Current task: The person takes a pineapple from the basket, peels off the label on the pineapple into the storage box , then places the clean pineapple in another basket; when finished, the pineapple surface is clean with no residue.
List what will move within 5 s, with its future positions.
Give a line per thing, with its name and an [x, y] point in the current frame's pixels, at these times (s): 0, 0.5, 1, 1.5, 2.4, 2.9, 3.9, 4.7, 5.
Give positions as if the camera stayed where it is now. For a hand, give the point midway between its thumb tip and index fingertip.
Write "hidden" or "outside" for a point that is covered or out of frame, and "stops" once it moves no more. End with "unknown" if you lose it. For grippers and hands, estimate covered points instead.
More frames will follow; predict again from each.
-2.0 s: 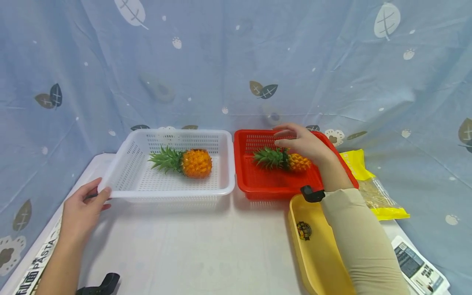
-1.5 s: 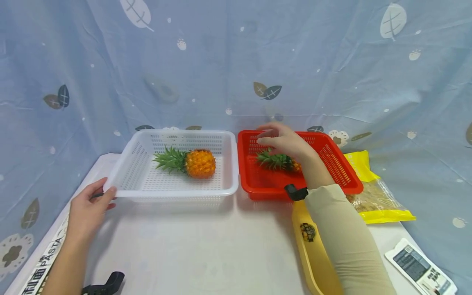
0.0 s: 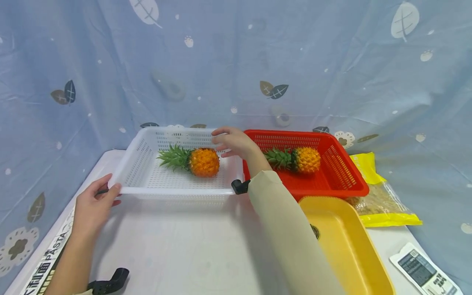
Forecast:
pineapple with green crown: [195, 161] [195, 161] [195, 161] [195, 160] [191, 169] [190, 170] [189, 153] [194, 146] [202, 155]
round black and gold label: hidden hidden hidden hidden [200, 155] [199, 157] [198, 142] [210, 136] [216, 144]
right hand: [212, 138] [213, 140] [212, 145] [210, 151] [203, 160] [201, 164] [202, 146] [212, 141] [221, 149]

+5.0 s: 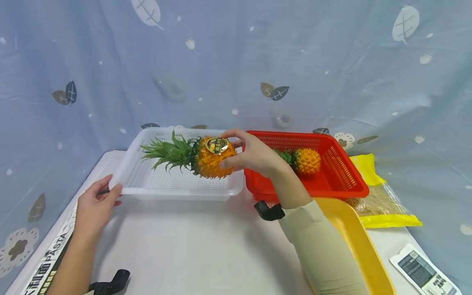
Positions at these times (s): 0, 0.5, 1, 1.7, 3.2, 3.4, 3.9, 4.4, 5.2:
pineapple with green crown: [202, 157] [215, 170] [222, 196] [236, 227] [234, 238] [235, 235] [234, 231] stops
round black and gold label: [217, 146] [234, 161] [243, 186] [255, 218] [251, 233] [250, 229] [248, 224] stops
left hand: [115, 181] [114, 182] [115, 181] [114, 182] [113, 180] [113, 180] [111, 176] [134, 163] [207, 201]
right hand: [221, 151] [237, 167] [246, 193] [258, 224] [255, 238] [254, 235] [252, 231] stops

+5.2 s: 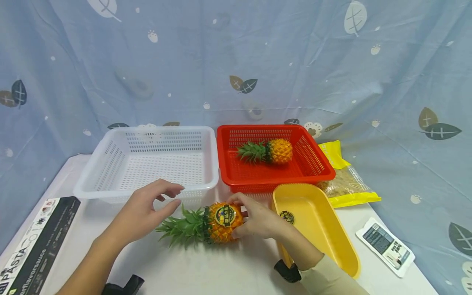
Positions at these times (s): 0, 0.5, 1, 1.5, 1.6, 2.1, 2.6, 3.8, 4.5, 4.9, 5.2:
round black and gold label: [226, 216] [226, 216] [226, 216] [226, 218] [226, 218] [226, 217] [225, 216] [230, 211] [250, 208] [258, 208] [266, 206]
left hand: [182, 197] [209, 215] [215, 221] stops
right hand: [229, 222] [229, 221] [230, 222] [232, 210] [231, 211] [230, 212] [230, 210] [235, 203] [256, 201] [264, 201] [273, 200]

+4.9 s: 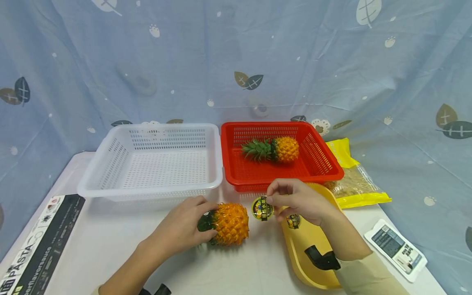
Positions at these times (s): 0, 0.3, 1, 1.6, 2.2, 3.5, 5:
round black and gold label: [263, 209] [271, 207] [287, 210] [301, 213] [312, 221] [312, 221] [309, 217]
right hand: [269, 202] [278, 201] [294, 205] [310, 209] [319, 218] [314, 216] [308, 220]

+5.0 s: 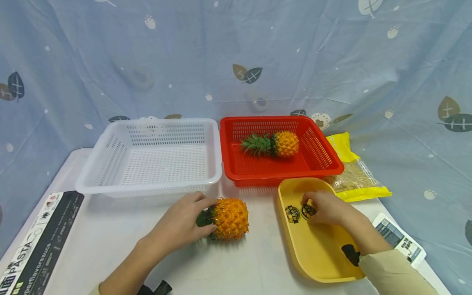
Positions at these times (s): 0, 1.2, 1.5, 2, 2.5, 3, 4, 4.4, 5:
pineapple with green crown: [220, 219] [220, 220] [220, 220] [220, 220] [219, 220] [220, 220] [221, 218] [224, 212] [235, 208]
left hand: [217, 216] [218, 217] [218, 218] [217, 219] [217, 219] [218, 219] [214, 216] [205, 210] [178, 199]
right hand: [308, 215] [288, 198] [271, 197] [247, 203] [236, 210] [233, 215] [238, 214] [244, 207] [259, 200]

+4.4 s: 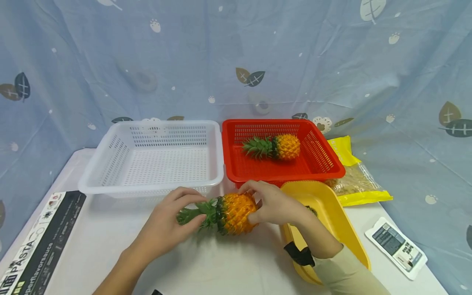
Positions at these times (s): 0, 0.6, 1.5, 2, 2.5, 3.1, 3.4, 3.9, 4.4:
pineapple with green crown: [226, 214] [237, 210] [255, 179] [269, 161] [278, 154] [282, 154] [281, 154] [280, 160] [281, 163]
left hand: [207, 211] [180, 199] [142, 185] [117, 182] [95, 185] [80, 184] stops
right hand: [246, 209] [261, 202] [281, 173] [293, 157] [301, 151] [302, 151] [300, 153] [297, 156] [297, 159]

